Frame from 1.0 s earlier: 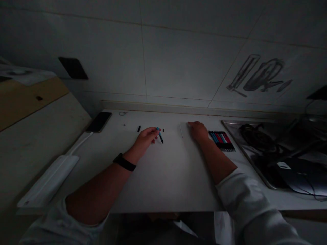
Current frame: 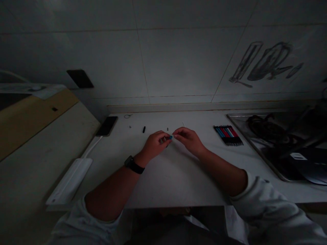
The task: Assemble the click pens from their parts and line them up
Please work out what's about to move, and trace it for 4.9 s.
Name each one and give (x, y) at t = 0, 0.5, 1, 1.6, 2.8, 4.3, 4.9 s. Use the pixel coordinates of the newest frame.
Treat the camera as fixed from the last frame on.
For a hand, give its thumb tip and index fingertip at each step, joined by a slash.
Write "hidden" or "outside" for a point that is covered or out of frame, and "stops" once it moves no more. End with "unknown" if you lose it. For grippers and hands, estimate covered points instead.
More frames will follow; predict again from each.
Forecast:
blue pen barrel: (170, 137) (170, 139) (173, 136) (179, 149) stops
black pen grip section: (144, 129) (144, 129) (144, 129) (144, 129) (150, 127) (169, 134) (169, 134)
small metal pen tip cone: (130, 127) (130, 127) (130, 127) hidden hidden (165, 134) (164, 134)
left hand: (171, 141)/(170, 140) (170, 138)/(169, 136) (156, 126)/(154, 123) (130, 127)/(129, 125) unknown
right hand: (174, 136)/(174, 135) (173, 137)/(173, 132) (176, 139)/(174, 137) (183, 150)/(180, 151) (153, 127)/(152, 126) (174, 135)/(172, 134) (173, 135)/(172, 133)

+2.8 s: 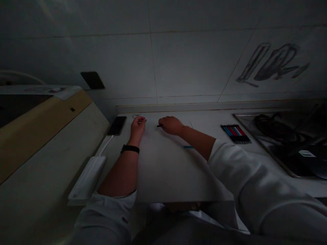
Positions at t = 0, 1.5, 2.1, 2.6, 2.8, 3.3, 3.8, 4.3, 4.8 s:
black pen grip section: (159, 126) (181, 132) (181, 132) (181, 132) (181, 133) (182, 133) (182, 133) (182, 135) (173, 127)
right hand: (162, 126)/(161, 125) (183, 134)/(181, 133) (183, 134)/(181, 132) (183, 135)/(182, 132) (184, 135)/(182, 134) (183, 136)/(182, 133) (184, 137)/(182, 134) (183, 137)/(181, 135) (185, 131)/(183, 130)

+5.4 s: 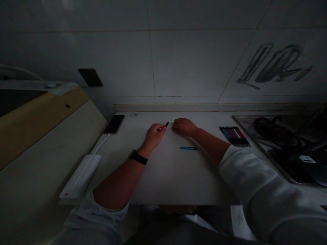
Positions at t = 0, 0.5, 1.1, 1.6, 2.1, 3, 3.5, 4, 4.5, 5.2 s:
blue pen barrel: (188, 148) (188, 148) (188, 148) (188, 148) (188, 148) (188, 148) (188, 148) (188, 148) (188, 148) (189, 135)
black pen grip section: (167, 125) (171, 129) (174, 133) (173, 130) (170, 126) (171, 133) (172, 136) (171, 133) (171, 134) (168, 129)
thin white ink refill: hidden hidden hidden hidden hidden (178, 131) (177, 135) (178, 132) (179, 132) (175, 125)
left hand: (165, 128)/(165, 128) (169, 132)/(169, 131) (172, 136)/(172, 135) (171, 132)/(172, 132) (169, 129)/(170, 130) (169, 136)/(169, 135) (171, 139)/(170, 137) (169, 136)/(169, 134) (169, 136)/(169, 134) (166, 131)/(166, 131)
right hand: (175, 129)/(174, 130) (180, 128)/(179, 126) (179, 131)/(180, 130) (183, 125)/(181, 124) (194, 129)/(190, 129) (183, 131)/(180, 132) (179, 134)/(177, 135) (182, 133)/(180, 131) (181, 132)/(180, 129) (182, 146)/(183, 145)

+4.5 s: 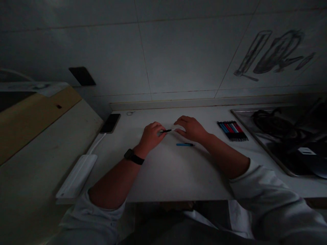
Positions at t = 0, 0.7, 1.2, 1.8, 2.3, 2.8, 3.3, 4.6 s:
blue pen barrel: (184, 144) (184, 131) (183, 120) (179, 126) (177, 130) (176, 130) (175, 131) (173, 121)
black pen grip section: (168, 131) (163, 126) (164, 126) (166, 130) (168, 131) (168, 131) (168, 132) (162, 125)
thin white ink refill: (175, 129) (170, 122) (172, 122) (172, 128) hidden hidden hidden hidden
left hand: (165, 133)/(165, 131) (162, 128)/(162, 128) (163, 129)/(163, 128) (165, 132)/(165, 132) (166, 133)/(166, 133) (167, 133)/(167, 133) (167, 134)/(167, 134) (161, 127)/(162, 127)
right hand: (177, 128)/(176, 125) (179, 143)/(179, 142) (181, 123)/(180, 122) (177, 128)/(177, 127) (175, 131)/(174, 131) (175, 132)/(173, 131) (174, 132)/(173, 132) (184, 115)/(184, 118)

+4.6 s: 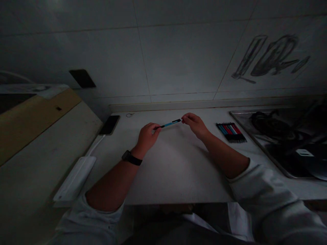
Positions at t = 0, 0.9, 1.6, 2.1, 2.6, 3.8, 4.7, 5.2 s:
blue pen barrel: (172, 123) (173, 124) (174, 126) (174, 126) (174, 127) (175, 129) (189, 120) (188, 121)
black pen grip section: (161, 127) (163, 128) (164, 129) (164, 129) (163, 130) (171, 137) (187, 131) (185, 130)
small metal pen tip cone: hidden hidden hidden hidden (158, 131) hidden (185, 136) (183, 136)
left hand: (160, 129)/(161, 128) (161, 129)/(162, 130) (161, 128)/(162, 129) (162, 130)/(162, 130) (163, 132)/(163, 129) (170, 140)/(171, 140) (168, 136)/(170, 135) (168, 136)/(170, 135)
right hand: (183, 117)/(183, 119) (179, 124)/(179, 119) (181, 125)/(180, 124) (180, 125)/(179, 125) (180, 126)/(179, 126) (176, 127)/(177, 121) (188, 113)/(190, 110) (187, 114)/(190, 110)

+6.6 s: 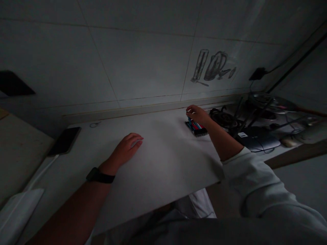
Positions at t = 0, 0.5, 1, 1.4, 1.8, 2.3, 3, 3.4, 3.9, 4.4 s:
blue pen barrel: (190, 120) hidden hidden hidden (186, 127) stops
left hand: (141, 142)/(144, 140) (142, 142)/(144, 141) (142, 142)/(144, 141) (142, 142)/(144, 141) (142, 143)/(144, 140) (143, 145)/(145, 142) (145, 150)/(146, 148) stops
right hand: (186, 115)/(186, 112) (184, 125)/(184, 122) (186, 127)/(183, 123) (187, 126)/(185, 122) (182, 120)/(181, 117) (152, 140)/(149, 139) (154, 148)/(151, 148) stops

